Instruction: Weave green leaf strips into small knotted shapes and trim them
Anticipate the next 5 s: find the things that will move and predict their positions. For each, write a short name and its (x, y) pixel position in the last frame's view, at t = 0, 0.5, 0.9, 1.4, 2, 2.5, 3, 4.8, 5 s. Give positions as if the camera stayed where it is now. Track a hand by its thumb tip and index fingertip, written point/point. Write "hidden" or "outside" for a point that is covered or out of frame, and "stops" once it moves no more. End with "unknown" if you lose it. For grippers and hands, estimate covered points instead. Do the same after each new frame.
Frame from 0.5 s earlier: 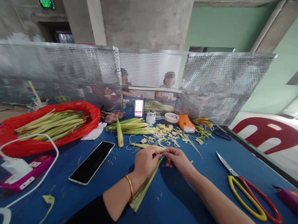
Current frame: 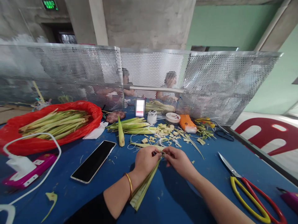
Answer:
tied bunch of green leaf strips: (146, 183) (147, 179) (145, 181) (157, 192) (155, 185) (145, 178) (138, 172) (141, 173) (141, 174)
scissors with red and yellow handles: (242, 183) (242, 183) (242, 183) (242, 183) (242, 183) (242, 183) (242, 183) hidden (172, 174)
left hand: (159, 154)/(161, 155) (155, 151)/(155, 155) (154, 152)/(154, 155) (160, 150)/(158, 154) (164, 150)/(161, 147) (163, 149)/(161, 151) (155, 141)/(151, 144) (157, 149)/(158, 146) (157, 150)/(158, 147)
right hand: (164, 155)/(163, 156) (171, 158)/(171, 163) (164, 150)/(162, 158) (161, 152)/(165, 161) (161, 151)/(164, 157) (165, 147)/(166, 152) (200, 164)/(200, 164) unknown

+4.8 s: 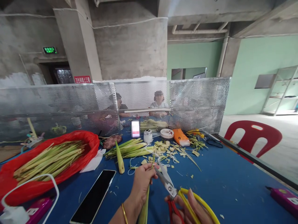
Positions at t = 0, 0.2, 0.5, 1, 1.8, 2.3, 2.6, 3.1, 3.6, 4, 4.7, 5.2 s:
tied bunch of green leaf strips: (146, 200) (146, 201) (147, 202) (147, 202) (147, 202) (150, 193) (161, 167) (156, 165) (167, 180) (158, 193) (149, 158) (149, 156)
scissors with red and yellow handles: hidden (175, 193) (174, 192) (174, 192) (176, 193) (222, 191) (218, 188) (208, 181) stops
left hand: (158, 170)/(158, 167) (158, 171)/(159, 168) (159, 171)/(160, 167) (159, 172)/(160, 168) (159, 171)/(159, 168) (157, 162)/(157, 163) (167, 143)/(165, 146) (155, 143)/(160, 146) (151, 164)/(151, 150) (161, 172)/(161, 163) (159, 164)/(160, 169) (158, 164)/(158, 170)

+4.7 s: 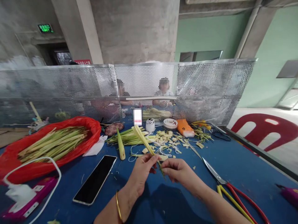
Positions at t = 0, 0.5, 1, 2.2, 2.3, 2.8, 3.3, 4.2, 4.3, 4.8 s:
tied bunch of green leaf strips: (149, 148) (149, 145) (151, 144) (155, 148) (154, 148) (152, 148) (161, 156) (165, 165) (164, 163) (155, 170)
left hand: (160, 154)/(161, 159) (159, 154)/(158, 160) (159, 155)/(158, 161) (162, 167)/(160, 162) (163, 166)/(160, 162) (162, 163)/(161, 162) (167, 175)/(163, 181) (167, 165)/(173, 167) (166, 163)/(172, 165) (162, 160)/(165, 164)
right hand: (162, 171)/(162, 172) (160, 169)/(164, 172) (161, 171)/(163, 172) (164, 167)/(168, 175) (163, 167)/(168, 175) (162, 164)/(167, 175) (162, 167)/(162, 168) (167, 160)/(169, 164) (168, 160)/(169, 163) (166, 172)/(161, 175)

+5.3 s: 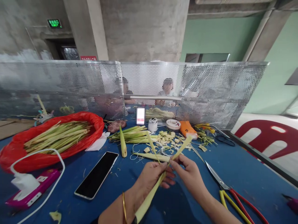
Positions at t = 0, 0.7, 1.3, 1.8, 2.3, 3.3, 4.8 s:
tied bunch of green leaf strips: (167, 166) (155, 163) (156, 162) (153, 162) (156, 166) (165, 178) (163, 164)
left hand: (172, 161)/(173, 172) (162, 155)/(162, 158) (162, 155)/(162, 158) (159, 154)/(160, 156) (160, 153)/(161, 156) unknown
right hand: (170, 160)/(172, 167) (161, 168)/(161, 172) (159, 174)/(161, 177) (165, 169)/(167, 174) (156, 175)/(159, 188) (162, 176)/(162, 177) (169, 162)/(167, 169)

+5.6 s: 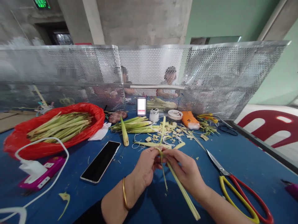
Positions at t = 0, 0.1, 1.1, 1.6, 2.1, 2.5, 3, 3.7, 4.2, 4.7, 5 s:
tied bunch of green leaf strips: (162, 154) (161, 154) (167, 153) (170, 151) (166, 150) (167, 147) (167, 150) (173, 161) (178, 165) (171, 162) (169, 159)
left hand: (164, 148)/(166, 149) (163, 147)/(165, 148) (169, 158)/(175, 160) (177, 159)/(173, 148) (169, 150)/(170, 150) (167, 149)/(165, 148) (164, 153)/(165, 152) (169, 161)/(175, 165) (180, 168)/(183, 176) (172, 152)/(178, 160) (173, 153)/(177, 154)
right hand: (168, 157)/(162, 156) (169, 157)/(160, 154) (168, 151)/(173, 155) (169, 150)/(174, 153) (179, 144)/(178, 145) (173, 151)/(176, 159) (173, 158)/(180, 165) (173, 151)/(171, 157) (190, 135)/(188, 141) (182, 144)/(178, 147) (184, 140)/(183, 141)

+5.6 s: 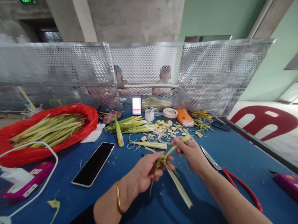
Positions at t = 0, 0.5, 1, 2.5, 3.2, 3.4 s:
tied bunch of green leaf strips: (164, 160) (157, 153) (156, 148) (167, 158) (164, 154) (161, 154)
left hand: (164, 151)/(173, 159) (158, 144)/(165, 151) (160, 147)/(159, 151) (170, 159)/(171, 165) (166, 149)/(168, 161) (166, 152)/(162, 159)
right hand: (173, 138)/(172, 146) (166, 145)/(168, 153) (172, 150)/(173, 158) (164, 150)/(167, 156) (166, 146)/(168, 154) (165, 155)/(170, 160)

